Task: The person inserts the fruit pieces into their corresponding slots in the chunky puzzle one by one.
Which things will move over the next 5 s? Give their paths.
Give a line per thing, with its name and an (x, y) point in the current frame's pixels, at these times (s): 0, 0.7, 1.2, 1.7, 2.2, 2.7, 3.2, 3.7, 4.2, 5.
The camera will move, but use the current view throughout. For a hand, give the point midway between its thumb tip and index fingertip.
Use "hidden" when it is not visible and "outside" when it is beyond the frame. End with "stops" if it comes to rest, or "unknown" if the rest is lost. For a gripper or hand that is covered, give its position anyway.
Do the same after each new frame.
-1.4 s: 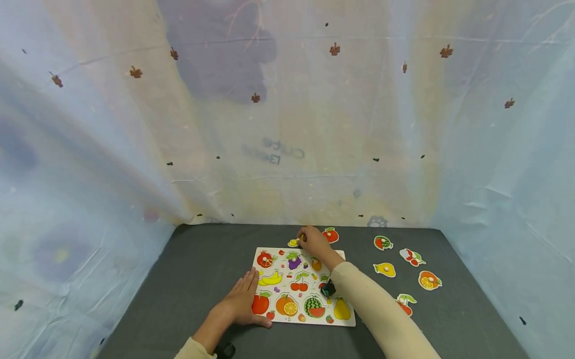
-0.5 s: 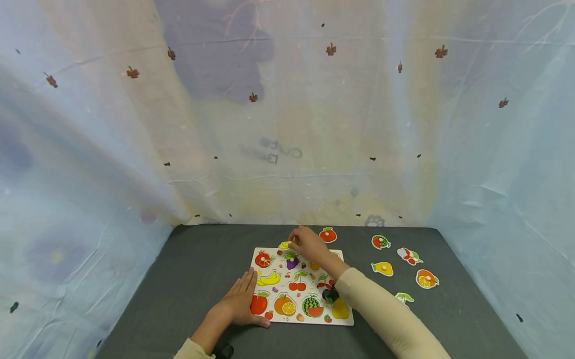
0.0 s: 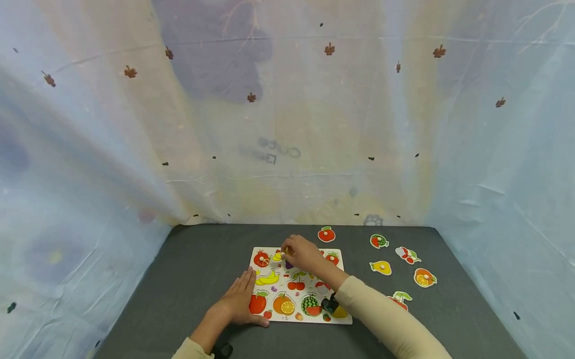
yellow banana puzzle piece: (280, 255) (274, 272) (269, 279) stops
right hand: (277, 257) (272, 273) (267, 280) (264, 281) (262, 281) (262, 282) (267, 281) (282, 272) (299, 271) (344, 278)

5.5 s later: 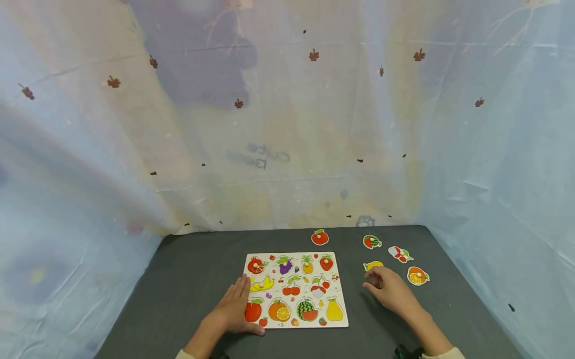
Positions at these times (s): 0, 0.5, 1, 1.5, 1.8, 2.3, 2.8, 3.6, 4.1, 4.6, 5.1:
red cherries puzzle piece: (393, 300) (393, 300) (392, 301) (392, 301) (389, 299) (375, 290) (357, 278) (332, 277) (313, 280) (299, 284) (292, 286)
right hand: (362, 286) (379, 292) (386, 300) (388, 301) (385, 300) (371, 290) (353, 277) (326, 277) (308, 281) (294, 284) (288, 286)

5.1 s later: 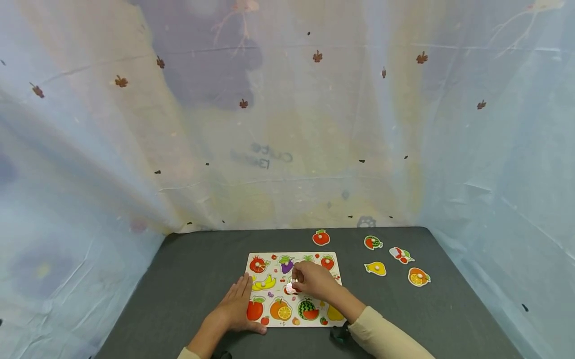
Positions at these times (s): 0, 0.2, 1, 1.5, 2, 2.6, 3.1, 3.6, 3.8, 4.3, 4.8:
right hand: (289, 286) (288, 285) (286, 287) (287, 288) (295, 287) (323, 271) (349, 266) (374, 259) (381, 255) (397, 254) (401, 257)

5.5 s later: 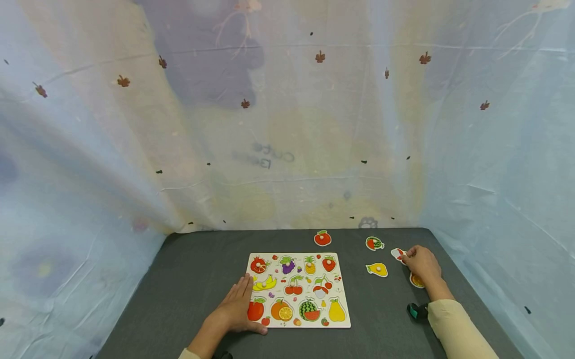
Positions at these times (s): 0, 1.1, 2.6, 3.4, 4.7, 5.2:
red and white lychee puzzle piece: (402, 256) (384, 251) (340, 272) (323, 286) stops
right hand: (404, 260) (388, 255) (338, 272) (321, 285) (319, 288) (321, 273)

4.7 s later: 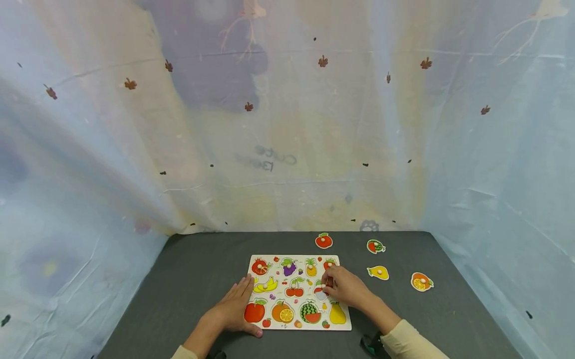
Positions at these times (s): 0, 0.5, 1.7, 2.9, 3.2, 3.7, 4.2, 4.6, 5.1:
red apple puzzle piece: (324, 241) (324, 241) (323, 241) (318, 245) (314, 247) (309, 253) (301, 263) (292, 272) (280, 285)
right hand: (320, 290) (322, 275) (320, 241) (314, 246) (311, 248) (306, 255) (298, 264) (289, 275) (276, 287)

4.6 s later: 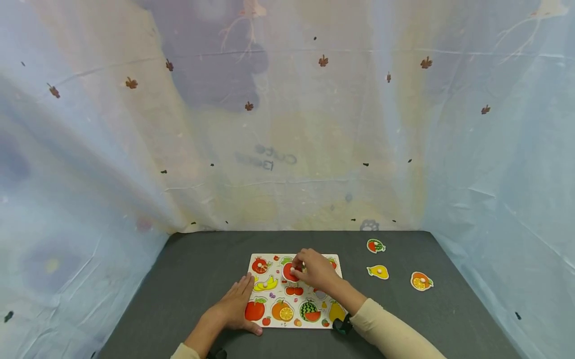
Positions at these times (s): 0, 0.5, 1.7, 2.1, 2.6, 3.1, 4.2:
red apple puzzle piece: (292, 271) (280, 284) (255, 308) stops
right hand: (289, 274) (276, 286) (253, 308) (251, 310) (249, 310) (255, 310) (305, 286)

